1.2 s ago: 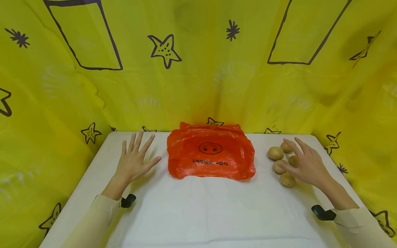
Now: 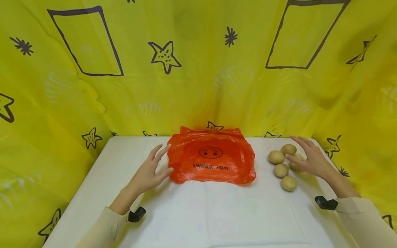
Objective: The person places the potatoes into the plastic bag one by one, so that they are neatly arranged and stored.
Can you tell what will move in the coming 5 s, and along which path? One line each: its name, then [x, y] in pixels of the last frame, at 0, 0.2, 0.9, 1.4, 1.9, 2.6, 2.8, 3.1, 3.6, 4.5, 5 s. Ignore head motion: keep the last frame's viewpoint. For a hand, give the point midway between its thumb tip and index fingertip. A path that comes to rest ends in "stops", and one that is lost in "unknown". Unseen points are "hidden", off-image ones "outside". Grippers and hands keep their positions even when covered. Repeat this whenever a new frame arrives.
small yellow-brown potato: [288, 150] [288, 150] [288, 150] [288, 150] [288, 151] [289, 149] [291, 148] [289, 147] [286, 145] [274, 147] [267, 149]
right hand: [293, 146] [293, 146] [293, 146] [291, 148] [291, 148] [291, 148] [293, 146] [291, 145] [289, 144] [277, 148] [271, 150]

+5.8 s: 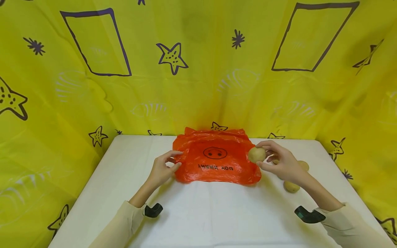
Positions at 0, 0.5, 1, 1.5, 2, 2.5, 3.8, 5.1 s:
small yellow-brown potato: [257, 155] [241, 159] [226, 161] [211, 163] [203, 161] [197, 159] [194, 161] [193, 161]
right hand: [260, 156] [244, 160] [227, 163] [213, 164] [204, 162] [198, 159] [195, 161] [198, 162]

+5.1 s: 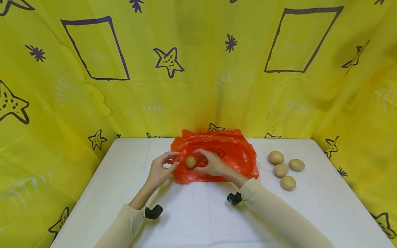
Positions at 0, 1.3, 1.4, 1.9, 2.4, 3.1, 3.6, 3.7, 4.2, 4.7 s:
right hand: [196, 162] [206, 167] [209, 166] [226, 158] [243, 149] [266, 144] [276, 145] [277, 145] [280, 148] [278, 151]

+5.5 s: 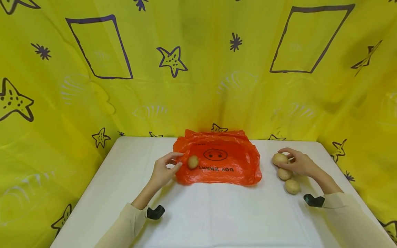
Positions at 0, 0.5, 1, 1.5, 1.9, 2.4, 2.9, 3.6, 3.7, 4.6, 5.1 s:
small yellow-brown potato: [280, 160] [280, 160] [280, 160] [279, 156] [279, 153] [279, 154] [276, 155] [257, 159] [255, 160] [238, 163] [226, 162]
right hand: [281, 159] [281, 159] [281, 159] [280, 156] [281, 154] [282, 154] [277, 156] [259, 160] [257, 161] [239, 164] [227, 165]

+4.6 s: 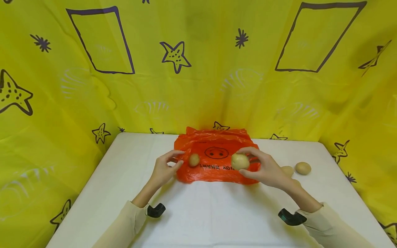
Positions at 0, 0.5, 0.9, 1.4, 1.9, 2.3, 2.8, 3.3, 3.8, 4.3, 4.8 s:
small yellow-brown potato: [241, 162] [228, 161] [219, 161] [215, 159] [211, 159] [209, 159] stops
right hand: [242, 163] [229, 164] [220, 163] [215, 161] [212, 159] [209, 159] [208, 158] [207, 158] [208, 157] [210, 158] [211, 161]

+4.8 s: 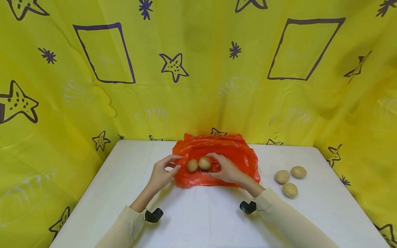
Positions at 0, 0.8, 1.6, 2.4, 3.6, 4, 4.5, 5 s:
right hand: [209, 166] [214, 167] [226, 173] [248, 173] [298, 167] [306, 166] stops

